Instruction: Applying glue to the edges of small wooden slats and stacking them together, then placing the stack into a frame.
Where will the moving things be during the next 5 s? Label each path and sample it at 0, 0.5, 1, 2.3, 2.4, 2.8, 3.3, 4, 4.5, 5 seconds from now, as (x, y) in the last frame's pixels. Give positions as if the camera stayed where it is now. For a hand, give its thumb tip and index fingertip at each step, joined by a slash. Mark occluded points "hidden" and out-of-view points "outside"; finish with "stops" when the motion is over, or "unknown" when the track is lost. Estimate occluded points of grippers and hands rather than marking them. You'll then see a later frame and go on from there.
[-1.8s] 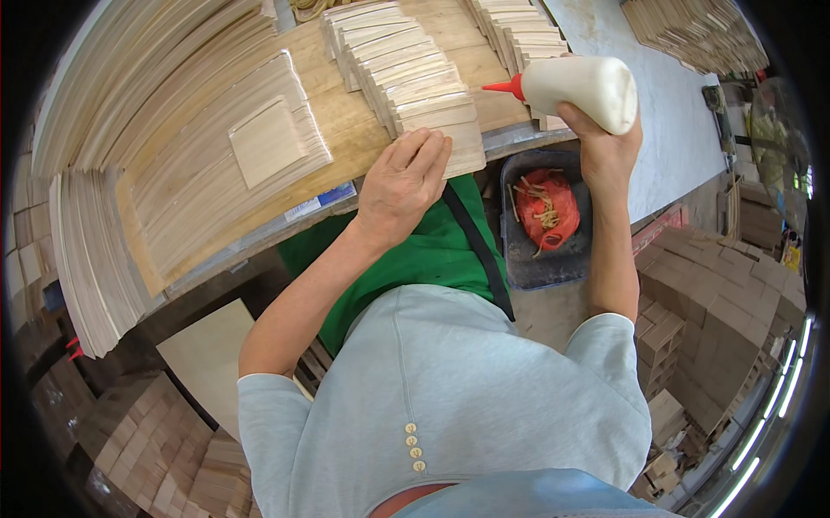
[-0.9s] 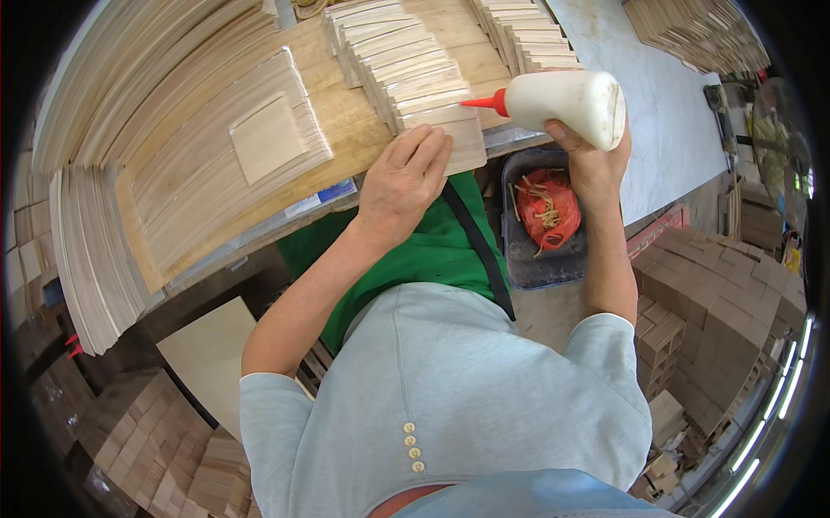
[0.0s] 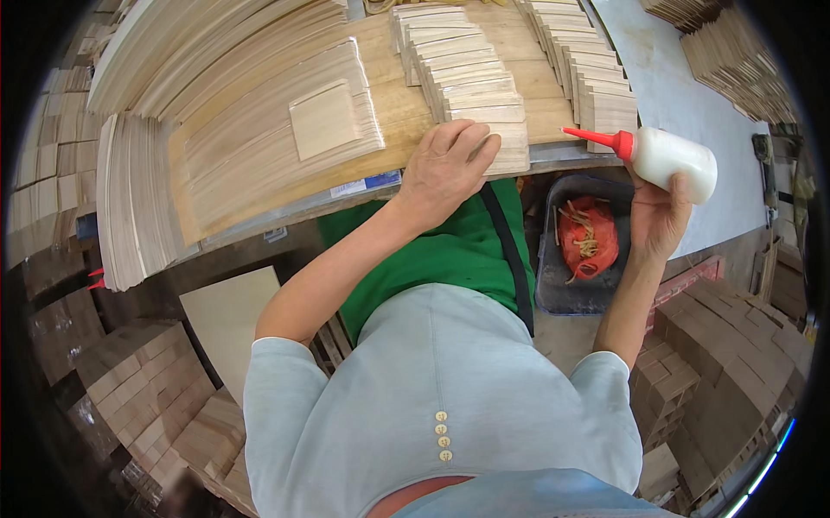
white glue bottle with red nozzle: (664, 159) (663, 160) (688, 171) outside outside outside outside outside (639, 0) (616, 11)
fanned stack of small wooden slats: (460, 83) (457, 75) (446, 56) (441, 61) stops
left hand: (473, 176)/(497, 139) (465, 157)/(485, 116) (464, 137)/(478, 91) (605, 167)/(618, 127) stops
right hand: (682, 173)/(679, 142) (681, 174)/(678, 143) (703, 187)/(701, 153) outside outside outside outside outside (637, 4)/outside (611, 17)/(622, 3)

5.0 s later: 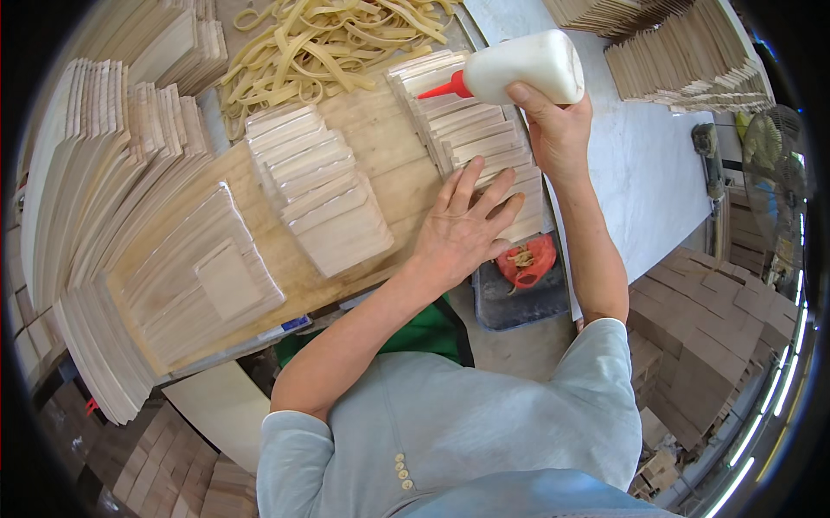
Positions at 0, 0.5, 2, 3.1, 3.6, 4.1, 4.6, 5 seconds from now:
white glue bottle with red nozzle: (517, 71) (545, 68) (589, 115) (598, 141) (561, 140) (609, 145) (562, 163) (613, 161)
right hand: (509, 87)/(527, 52) (540, 79)/(559, 49) (587, 132)/(605, 97) (595, 159)/(617, 125) (552, 155)/(577, 115) (603, 158)/(628, 130) (550, 178)/(577, 136) (603, 173)/(633, 147)

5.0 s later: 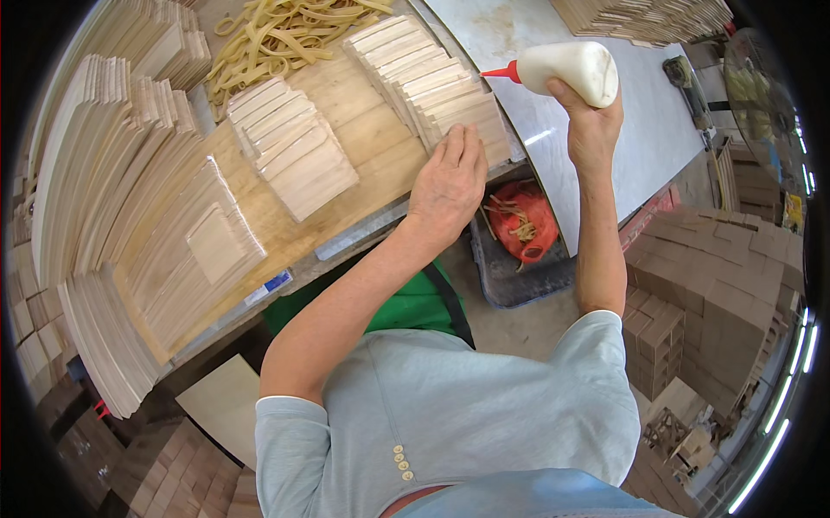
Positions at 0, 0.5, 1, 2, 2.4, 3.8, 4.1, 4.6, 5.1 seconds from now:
white glue bottle with red nozzle: (560, 71) (520, 89) (551, 90) (535, 116) (568, 107) (501, 9) stops
small square grooved wooden slat: (475, 137) (475, 137) (475, 137) (475, 137) (475, 137) (265, 254) (284, 197) (291, 180) (291, 180)
left hand: (470, 177)/(476, 141) (469, 177)/(476, 144) (468, 179)/(477, 145) (467, 176)/(477, 144) (468, 176)/(476, 142) (292, 293)/(246, 253) (295, 228)/(270, 181) (263, 338)/(255, 329) (315, 364)/(315, 364)
right hand: (550, 80)/(577, 55) (512, 105)/(533, 68) (540, 101)/(565, 70) (523, 131)/(547, 87) (562, 114)/(584, 82) (419, 33)/(409, 5) (399, 222)/(397, 202) (467, 275)/(471, 279) (466, 258)/(472, 262)

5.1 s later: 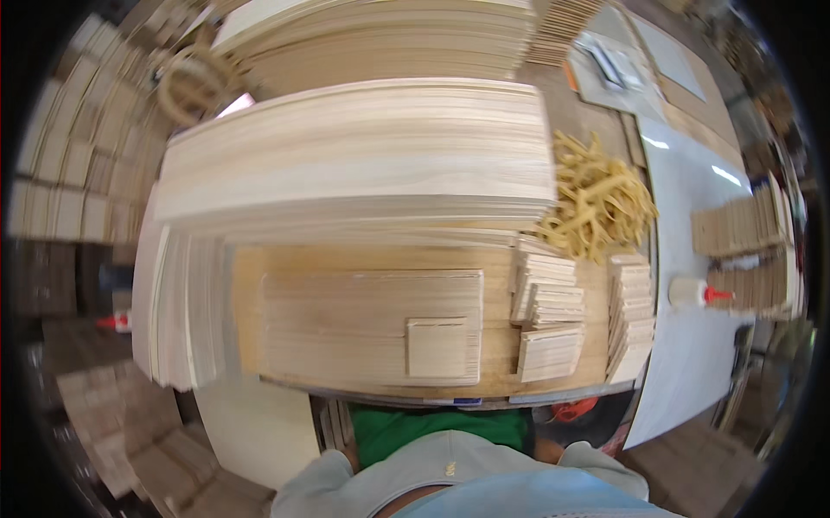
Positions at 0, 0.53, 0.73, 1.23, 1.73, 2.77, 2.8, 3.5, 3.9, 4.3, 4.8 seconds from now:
small square grooved wooden slat: (437, 347) (437, 347) (437, 347) (437, 347) (446, 332) (427, 361) (434, 363) (458, 373) (537, 389) (543, 390) (530, 379)
long thin wooden panel: hidden hidden hidden hidden hidden hidden hidden (158, 282) (129, 299) (379, 281) (381, 278)
left hand: (360, 420)/(357, 417) (320, 419)/(322, 412) (184, 357)/(166, 332) (149, 278)/(136, 257) (180, 326)/(160, 295) (231, 339)/(204, 306) (192, 314)/(165, 288) (137, 293)/(131, 273) (114, 361)/(108, 344) (307, 323)/(312, 308) (312, 318)/(315, 302)
right hand: (533, 404)/(535, 408) (536, 384)/(540, 387) (533, 386)/(537, 388) (451, 373)/(475, 340) (458, 351)/(441, 294) (449, 382)/(445, 357) (458, 384)/(455, 359) (481, 390)/(477, 372) (548, 405)/(545, 395) (551, 407)/(547, 392) (538, 395)/(535, 379)

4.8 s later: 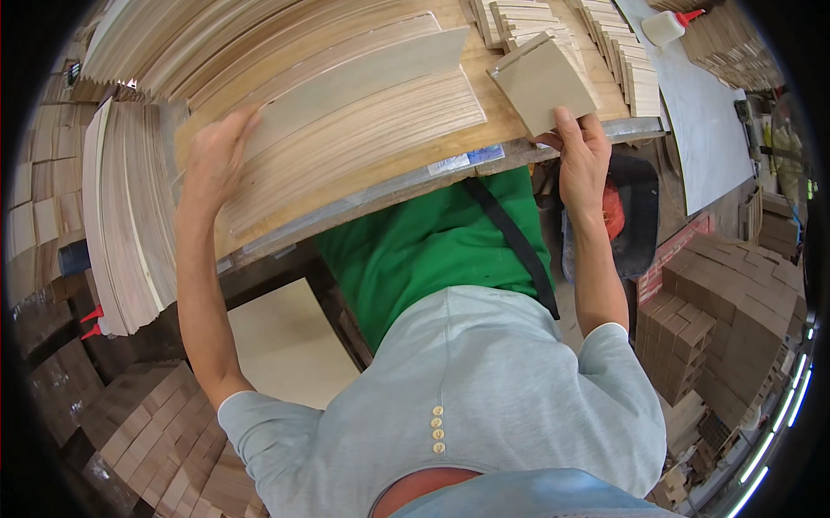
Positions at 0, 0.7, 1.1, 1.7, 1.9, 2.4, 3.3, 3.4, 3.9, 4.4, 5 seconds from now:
small square grooved wooden slat: (543, 85) (493, 74) (491, 72) (490, 77) (486, 76) (485, 75) stops
small square grooved wooden slat: (550, 64) (550, 64) (550, 64) (550, 64) (550, 64) (537, 67) (446, 102) (351, 128) (206, 212) (212, 210) (213, 207)
left hand: (253, 118)/(255, 107) (263, 122)/(261, 109) (264, 123)/(261, 109) (262, 126)/(260, 113) (263, 123)/(262, 108) (280, 131)/(261, 79) (456, 149)/(418, 103) (345, 179)/(315, 169) (193, 226)/(181, 210) (206, 219)/(191, 205) (204, 219)/(191, 204)
right hand: (565, 108)/(551, 101) (495, 98)/(507, 106) (486, 102)/(500, 106) (488, 107)/(498, 103) (481, 111)/(490, 92) (533, 97)/(534, 27) (471, 143)/(445, 36) (465, 137)/(456, 27) (506, 81)/(507, 38) (508, 81)/(505, 41) (249, 131)/(229, 112)

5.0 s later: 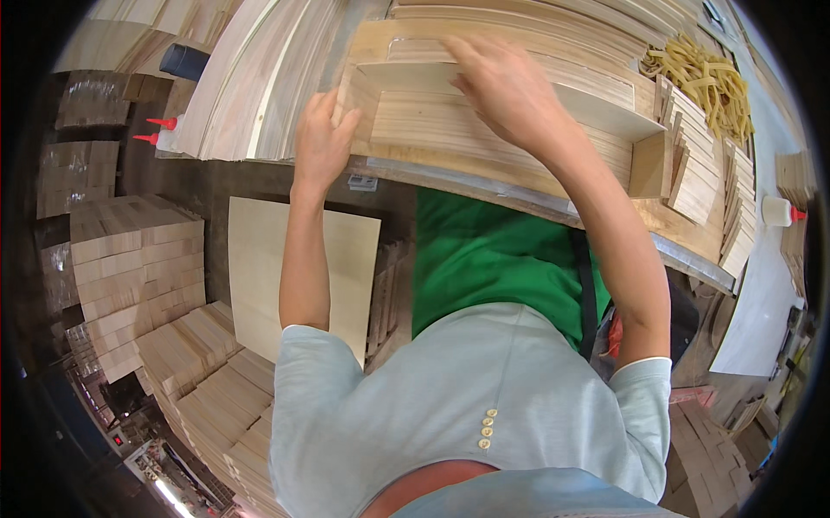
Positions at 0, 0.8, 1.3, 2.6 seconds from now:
small square grooved wooden slat: (358, 107) (362, 104) (354, 128) (354, 128)
long thin wooden panel: (519, 93) (514, 89) (488, 94) (488, 94)
left hand: (357, 110)/(349, 90) (364, 109)/(341, 77) outside outside
right hand: (463, 72)/(455, 45) (458, 73)/(446, 56) (544, 210)/(538, 184) (552, 242)/(549, 217)

